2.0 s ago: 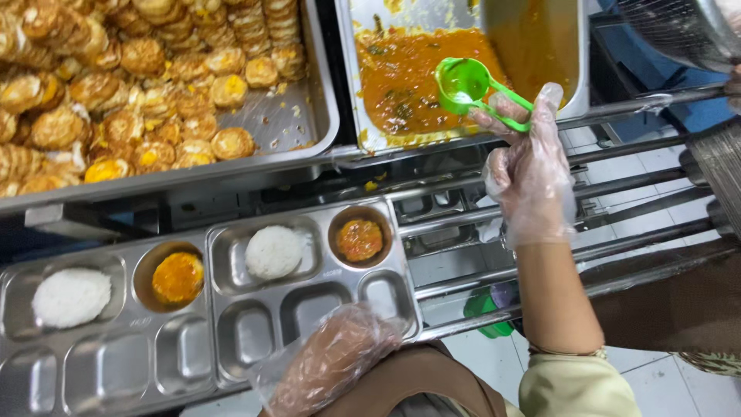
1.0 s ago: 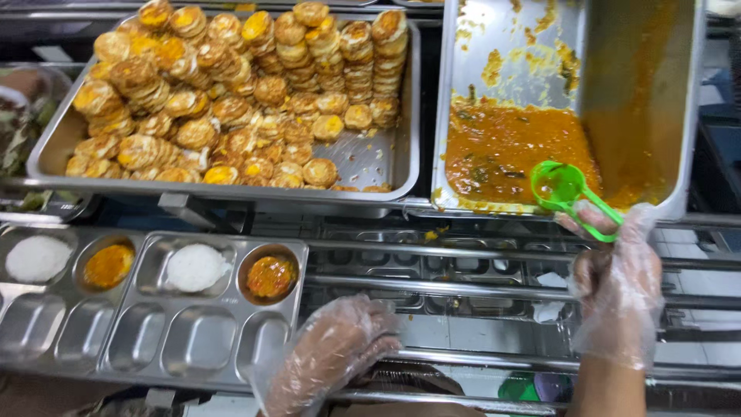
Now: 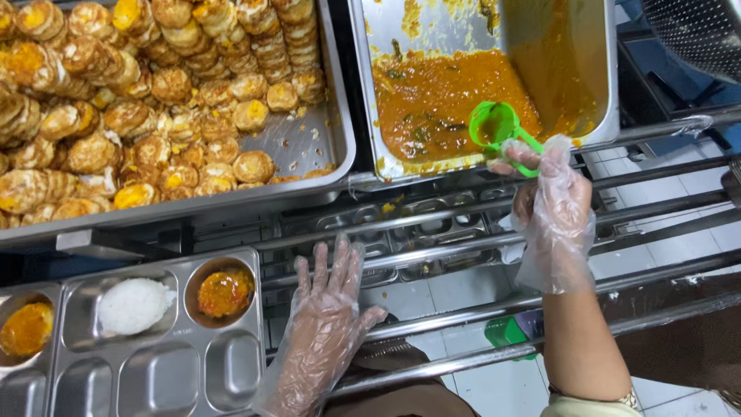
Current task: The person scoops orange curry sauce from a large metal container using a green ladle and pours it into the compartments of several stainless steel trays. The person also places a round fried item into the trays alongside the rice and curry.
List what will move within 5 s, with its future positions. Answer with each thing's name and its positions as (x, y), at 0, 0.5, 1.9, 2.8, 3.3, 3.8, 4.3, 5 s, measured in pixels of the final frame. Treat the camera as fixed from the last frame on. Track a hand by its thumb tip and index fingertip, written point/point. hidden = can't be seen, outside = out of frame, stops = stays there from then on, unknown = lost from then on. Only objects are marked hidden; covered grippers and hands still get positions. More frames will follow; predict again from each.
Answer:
green plastic ladle: (500, 131) (495, 130) (510, 130) (525, 107) (536, 97) (515, 98) (511, 88) (484, 87)
steel compartment tray: hidden hidden outside outside (506, 269) (360, 298) stops
left hand: (385, 313)/(357, 245) (384, 271)/(343, 218) (398, 291)/(382, 236) (460, 345)/(461, 288) (480, 352)/(438, 322) (157, 128)/(160, 121) (147, 107)/(137, 92) (94, 68)/(97, 63)
right hand: (557, 141)/(512, 154) (542, 136)/(502, 147) (538, 140)/(517, 179) (602, 106)/(546, 122) (602, 97)/(560, 119) (569, 105)/(552, 122) (559, 82)/(545, 92) (511, 54)/(502, 77)

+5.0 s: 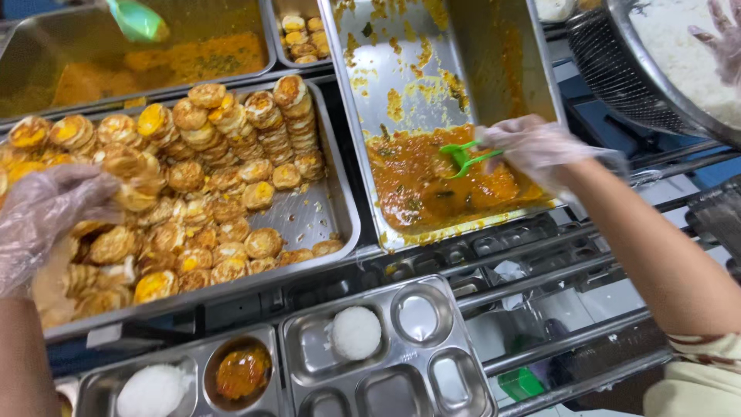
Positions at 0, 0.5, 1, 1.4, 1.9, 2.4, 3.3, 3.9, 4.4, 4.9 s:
green plastic ladle: (461, 159) (475, 193) (457, 258) (423, 304) (420, 323) (423, 312) (485, 144) (471, 169) (465, 178) (471, 172)
steel compartment tray: (384, 361) (384, 361) (384, 361) (384, 361) (369, 375) (368, 377) outside stops
steel compartment tray: hidden hidden hidden hidden hidden hidden (582, 306) (457, 351) (424, 365) (424, 365)
round fried egg: (132, 180) (369, 300) (404, 304) (188, 394) stops
left hand: (114, 182)/(115, 175) (349, 295)/(351, 279) (385, 320)/(386, 300) (355, 396)/(340, 336) outside/(420, 401) outside/(443, 409) (396, 377)/(398, 370) outside/(398, 411) (255, 239)/(268, 246) (221, 288)/(232, 264)
right hand: (479, 132)/(474, 149) (516, 170)/(507, 182) (493, 242)/(484, 247) (456, 314)/(446, 298) (444, 348)/(432, 320) (450, 317)/(444, 302) (532, 140)/(506, 157) (514, 164)/(503, 176) (511, 172)/(497, 185) (512, 167)/(505, 174)

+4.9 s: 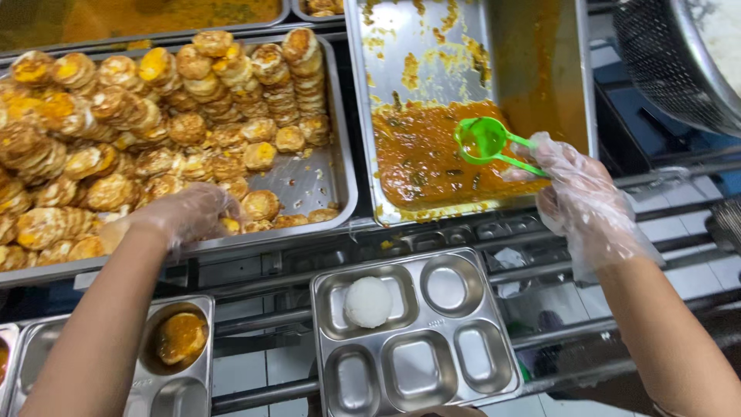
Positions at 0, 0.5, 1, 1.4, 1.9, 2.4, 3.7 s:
green plastic ladle: (489, 142) (480, 129) (492, 141) (500, 222) (465, 263) (470, 267) (474, 147)
steel compartment tray: (413, 334) (413, 334) (413, 334) (413, 334) (410, 319) (412, 317) (189, 364)
round fried egg: (228, 222) (280, 181) (459, 275) (453, 278) stops
left hand: (227, 238)/(239, 217) (292, 183)/(295, 177) (460, 269)/(474, 253) (401, 332)/(415, 307) (461, 399)/(468, 358) (478, 397)/(475, 373) (321, 375)/(311, 365)
right hand: (532, 139)/(523, 148) (490, 118)/(497, 117) (526, 126)/(522, 132) (540, 216)/(526, 217) (488, 295)/(479, 271) (500, 270)/(493, 263) (485, 125)/(486, 124)

